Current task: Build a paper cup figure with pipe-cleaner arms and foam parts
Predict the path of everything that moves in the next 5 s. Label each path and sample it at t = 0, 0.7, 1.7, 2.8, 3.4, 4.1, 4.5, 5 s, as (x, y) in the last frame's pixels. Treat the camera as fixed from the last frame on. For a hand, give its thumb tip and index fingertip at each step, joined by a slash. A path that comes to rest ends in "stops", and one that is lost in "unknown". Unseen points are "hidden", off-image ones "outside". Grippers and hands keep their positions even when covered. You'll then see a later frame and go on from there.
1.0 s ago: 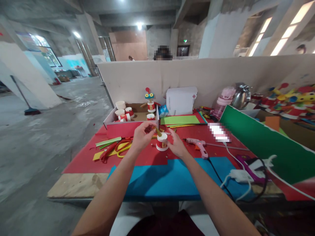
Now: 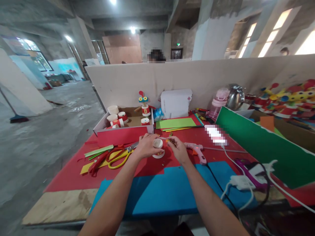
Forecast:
orange and green folded spring strip: (171, 140) (169, 145) (183, 154) (178, 155) (176, 153) stops
pink hot glue gun: (196, 149) (196, 149) (196, 149) (206, 142) (200, 150) stops
left hand: (162, 150)/(160, 140) (160, 152)/(159, 139) (183, 153)/(183, 150) (184, 158)/(180, 156) (176, 156)/(176, 154) stops
right hand: (167, 140)/(167, 139) (164, 145)/(164, 142) (185, 152)/(181, 150) (207, 144)/(208, 149) (202, 155)/(198, 150) (200, 157)/(199, 155) (201, 156)/(199, 155) (200, 156)/(199, 158)

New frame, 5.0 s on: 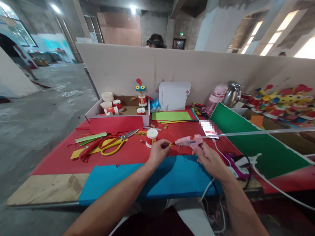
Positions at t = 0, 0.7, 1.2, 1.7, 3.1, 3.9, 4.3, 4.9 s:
orange and green folded spring strip: (170, 144) (170, 145) (171, 148) (172, 148) (159, 140) (168, 130) (166, 134) (164, 134)
left hand: (172, 147)/(171, 146) (171, 147)/(171, 145) (174, 146)/(171, 143) (175, 145)/(172, 142) (160, 139)/(158, 135) (151, 134)/(152, 123) (154, 141)/(156, 130) (154, 141)/(155, 129)
right hand: (194, 147)/(192, 150) (194, 148)/(190, 143) (195, 145)/(196, 151) (195, 145)/(197, 151) (169, 135)/(167, 134) (164, 131)/(164, 128) (161, 134)/(160, 131) (160, 134)/(158, 132)

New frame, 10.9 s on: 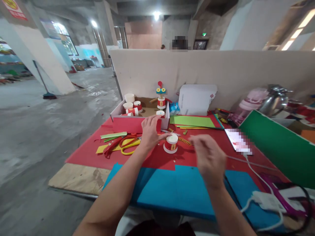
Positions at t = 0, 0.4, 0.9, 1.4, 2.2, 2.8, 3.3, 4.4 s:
left hand: (170, 132)/(161, 116) (175, 138)/(170, 118) (172, 122)/(174, 125) (178, 129)/(184, 131) (184, 126)/(186, 126) (174, 127)/(175, 129) (185, 134)/(189, 134) (176, 131)/(178, 128)
right hand: (192, 139)/(189, 133) (168, 143)/(165, 138) (200, 132)/(197, 127) (210, 134)/(206, 130) (201, 133)/(198, 133) (197, 134)/(194, 133) (189, 135)/(188, 131) (189, 135)/(189, 134)

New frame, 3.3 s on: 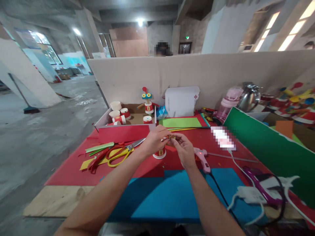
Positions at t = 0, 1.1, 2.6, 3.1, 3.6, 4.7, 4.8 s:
orange and green folded spring strip: (172, 137) (168, 135) (168, 135) (168, 135) (169, 135) (153, 139) (153, 139)
left hand: (169, 138)/(173, 137) (160, 136)/(162, 133) (160, 141)/(154, 147) (153, 141)/(153, 145) (151, 143)/(154, 145) (156, 141)/(157, 138) (156, 141)/(156, 139)
right hand: (171, 139)/(171, 135) (171, 138)/(172, 138) (172, 137)/(175, 138) (172, 137)/(175, 138) (172, 137)/(175, 138) (189, 143)/(189, 147) (198, 151)/(202, 154)

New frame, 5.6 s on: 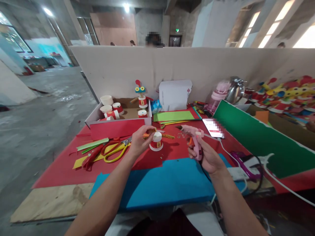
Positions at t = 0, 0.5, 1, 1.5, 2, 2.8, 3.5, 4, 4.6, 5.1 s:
pink hot glue gun: (194, 136) (189, 137) (184, 136) (183, 136) (183, 136) (183, 136) (191, 136) (189, 137) (190, 139) (190, 142)
orange and green folded spring strip: (151, 131) (151, 131) (154, 131) (155, 132) (155, 132) (154, 131) (149, 127) (150, 129) (145, 122) (145, 116)
left hand: (153, 132)/(155, 130) (155, 132)/(156, 130) (157, 133)/(156, 130) (157, 133)/(157, 130) (158, 134)/(157, 130) (156, 133)/(156, 128) (150, 129)/(150, 125) (151, 130)/(151, 126) (147, 124)/(146, 119) (146, 118)/(145, 113)
right hand: (196, 134)/(190, 142) (189, 138)/(183, 145) (184, 138)/(181, 146) (182, 139)/(179, 148) (182, 138)/(179, 147) (183, 138)/(181, 147) (187, 139)/(189, 144) (187, 140)/(191, 143) (172, 128)/(173, 129) (152, 142)/(157, 129)

